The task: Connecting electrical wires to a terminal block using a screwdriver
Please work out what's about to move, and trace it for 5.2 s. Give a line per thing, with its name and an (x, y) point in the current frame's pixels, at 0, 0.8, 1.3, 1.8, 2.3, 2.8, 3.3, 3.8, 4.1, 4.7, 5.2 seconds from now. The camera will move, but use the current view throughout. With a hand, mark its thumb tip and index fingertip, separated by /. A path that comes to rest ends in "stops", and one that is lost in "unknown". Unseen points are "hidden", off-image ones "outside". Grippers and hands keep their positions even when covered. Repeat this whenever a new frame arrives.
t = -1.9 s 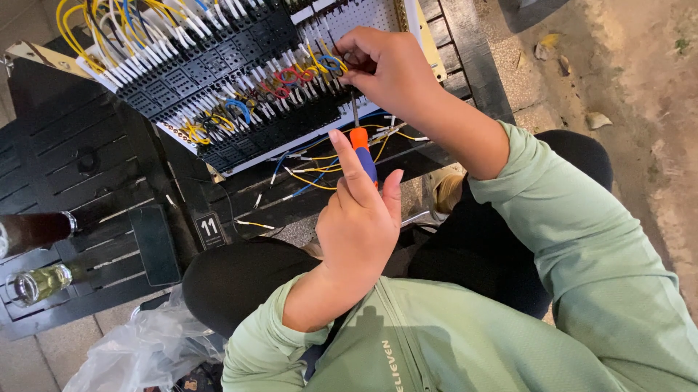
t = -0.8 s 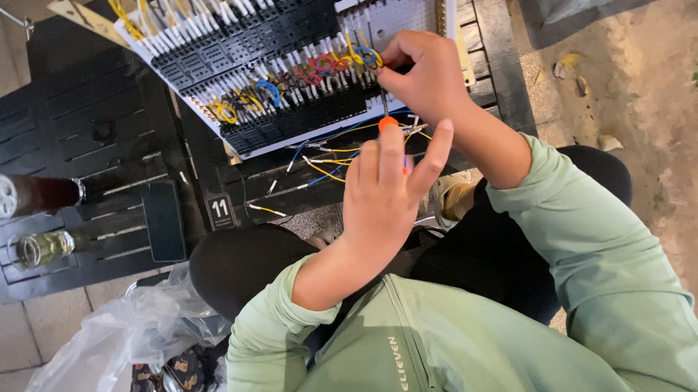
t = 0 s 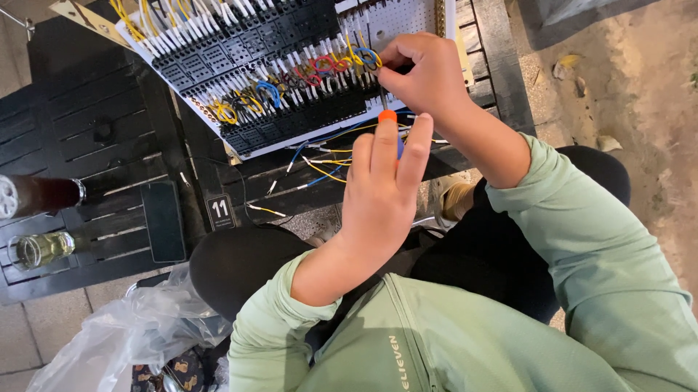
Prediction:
orange and blue screwdriver: (387, 117) (385, 121) (383, 114) (161, 98) (194, 94) (322, 70) (380, 26) (385, 27) (389, 27) (396, 28) (398, 25)
short yellow wire with white ends: hidden hidden hidden hidden (391, 133) (402, 75) (395, 78) (393, 77) (395, 77) (422, 81) (406, 116)
left hand: (391, 146)/(420, 119) (392, 141)/(418, 115) (379, 132)/(420, 117) (156, 139)/(153, 108) (178, 136)/(187, 104) (304, 99)/(287, 81) (374, 59)/(381, 39) (387, 54)/(391, 50) (400, 59)/outside (412, 49)/outside (389, 47)/outside
right hand: (387, 72)/(386, 74) (385, 71)/(388, 73) (385, 71)/(388, 72) (380, 129)/(370, 120) (395, 131)/(389, 131) (400, 32)/(397, 18) (382, 36)/(384, 26) (379, 33)/(382, 24) (380, 34)/(383, 26) (406, 44)/(403, 36) (388, 98)/(370, 80)

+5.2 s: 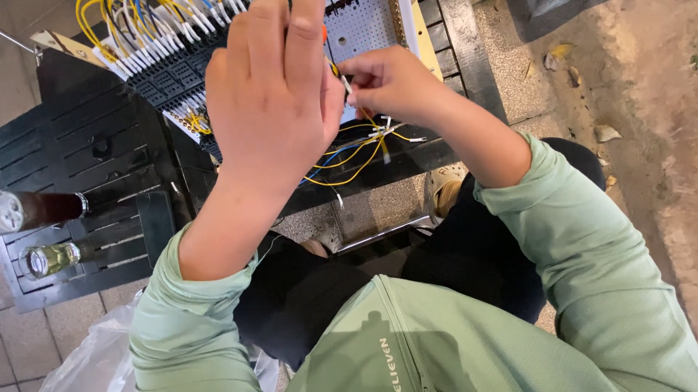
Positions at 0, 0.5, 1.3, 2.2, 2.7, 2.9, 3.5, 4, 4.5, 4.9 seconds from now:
orange and blue screwdriver: (324, 34) (334, 79) (344, 125) (353, 134) (356, 126) (355, 119) (355, 122) (346, 127) (353, 125) (356, 120)
short yellow wire with white ends: (369, 118) (372, 129) (376, 145) (374, 145) (379, 138) (394, 132) (444, 115) (419, 102) (399, 104) (361, 77)
left hand: (322, 55)/outside (367, 56)/(324, 24) (354, 153)/(358, 151) (363, 160)/(373, 166) (371, 154)/(379, 148) (363, 142)/(373, 129) (372, 147)/(392, 129) (378, 146)/(362, 115) (382, 144)/(370, 116) (377, 149)/(387, 118)
right hand: (349, 101)/(330, 85) (372, 103)/(361, 103) (402, 93)/(376, 67) (400, 94)/(375, 66) (402, 95)/(375, 67) (405, 94)/(375, 66) (398, 98)/(374, 67) (385, 80)/(381, 72) (374, 63)/(367, 58) (349, 38)/(345, 40)

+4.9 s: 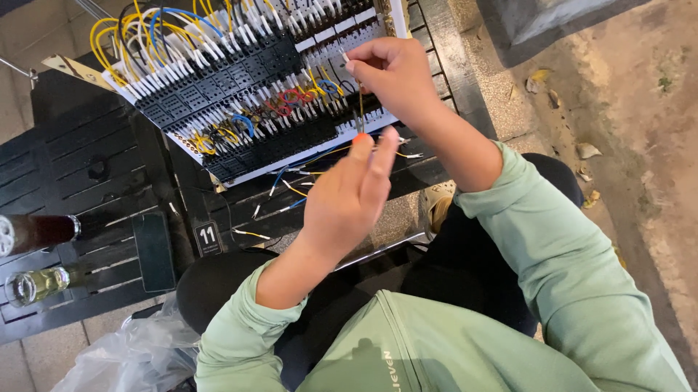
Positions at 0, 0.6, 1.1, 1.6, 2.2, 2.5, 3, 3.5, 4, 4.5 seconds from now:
orange and blue screwdriver: (361, 140) (298, 146) (296, 143) (296, 143) (297, 143) (293, 113) (325, 69) (331, 64) (309, 74) (287, 84)
short yellow wire with white ends: (361, 100) (356, 96) (358, 95) (358, 94) (358, 93) (359, 95) (362, 97) (367, 103) (362, 91) (356, 77)
left hand: (381, 167)/(391, 138) (299, 167)/(289, 148) (294, 160)/(283, 145) (295, 159)/(285, 145) (296, 160)/(285, 145) (294, 140)/(271, 129) (337, 96)/(335, 81) (334, 92)/(378, 20) (332, 83)/(370, 65) (272, 103)/(257, 91)
right hand: (350, 66)/(346, 67) (335, 62)/(335, 63) (335, 62)/(335, 62) (335, 61)/(335, 63) (335, 60)/(336, 61) (330, 56)/(335, 55) (331, 56)/(336, 52) (348, 72)/(354, 67) (358, 65)/(370, 63) (381, 89)/(376, 88)

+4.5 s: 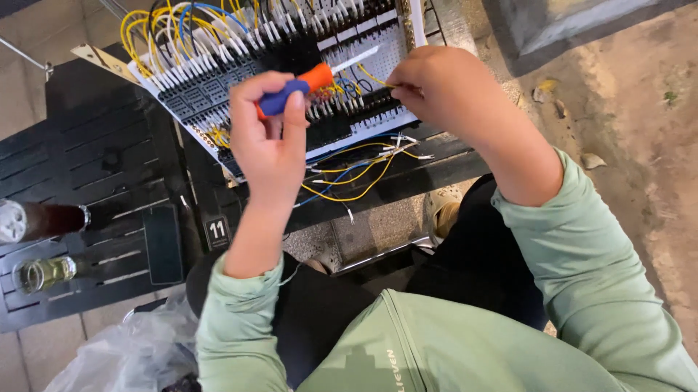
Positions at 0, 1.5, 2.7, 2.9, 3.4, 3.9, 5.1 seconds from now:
orange and blue screwdriver: (315, 79) (322, 93) (320, 99) (320, 97) (314, 102) (319, 106) (340, 101)
short yellow wire with white ends: (375, 78) (354, 67) (372, 60) (382, 59) (377, 62) (359, 69) (369, 66)
left hand: (300, 98)/(286, 86) (303, 109)/(293, 102) (298, 117)/(289, 116) (301, 116)/(291, 116) (301, 127)/(293, 127) (286, 116)/(293, 121) (310, 109)/(317, 114)
right hand: (399, 91)/(394, 90) (366, 78)/(356, 65) (376, 76)/(400, 33) (375, 84)/(381, 65) (368, 91)/(380, 78) (360, 89)/(370, 82) (385, 81)/(382, 75)

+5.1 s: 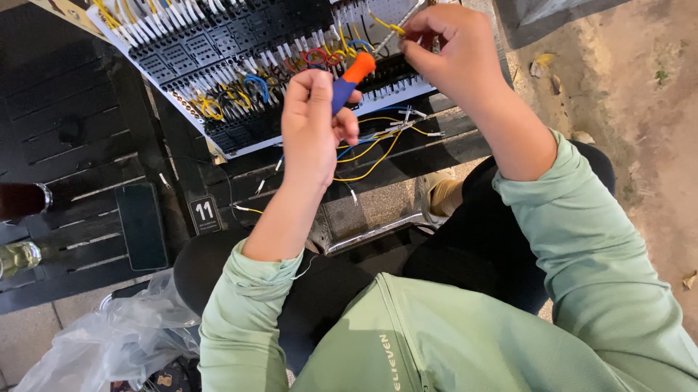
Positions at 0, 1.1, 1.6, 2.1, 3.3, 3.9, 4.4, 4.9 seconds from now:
orange and blue screwdriver: (359, 69) (354, 73) (355, 74) (356, 74) (361, 73) (375, 131) (407, 130) (404, 130)
short yellow wire with white ends: (389, 27) (383, 43) (382, 43) stops
left hand: (324, 77)/(329, 83) (330, 84)/(336, 89) (337, 90)/(339, 91) (338, 89)/(340, 92) (347, 106)/(342, 91) (380, 170)/(372, 159) (430, 164)/(441, 153) (424, 165)/(434, 155)
right hand: (407, 46)/(403, 39) (378, 63)/(386, 61) (378, 65)/(386, 63) (378, 65)/(384, 62) (379, 67)/(386, 63) stops

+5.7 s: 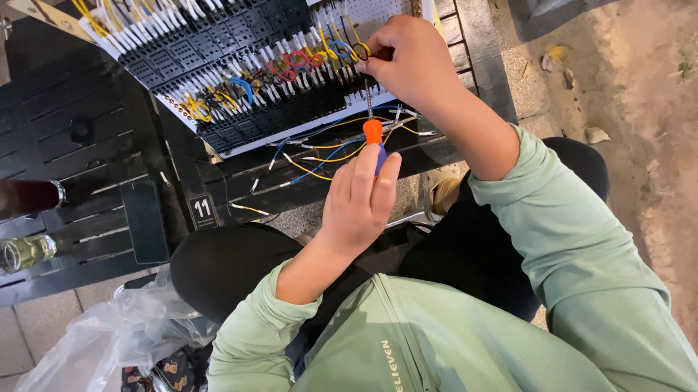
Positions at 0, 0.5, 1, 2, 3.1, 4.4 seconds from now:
left hand: (385, 164)/(392, 156) (384, 159)/(390, 142) (385, 158)/(394, 117) (421, 160)/(377, 126) (393, 160)/(388, 118) (406, 153)/(376, 126)
right hand: (361, 65)/(373, 63) (362, 66)/(373, 63) (365, 66)/(388, 68) (363, 65)/(382, 67) stops

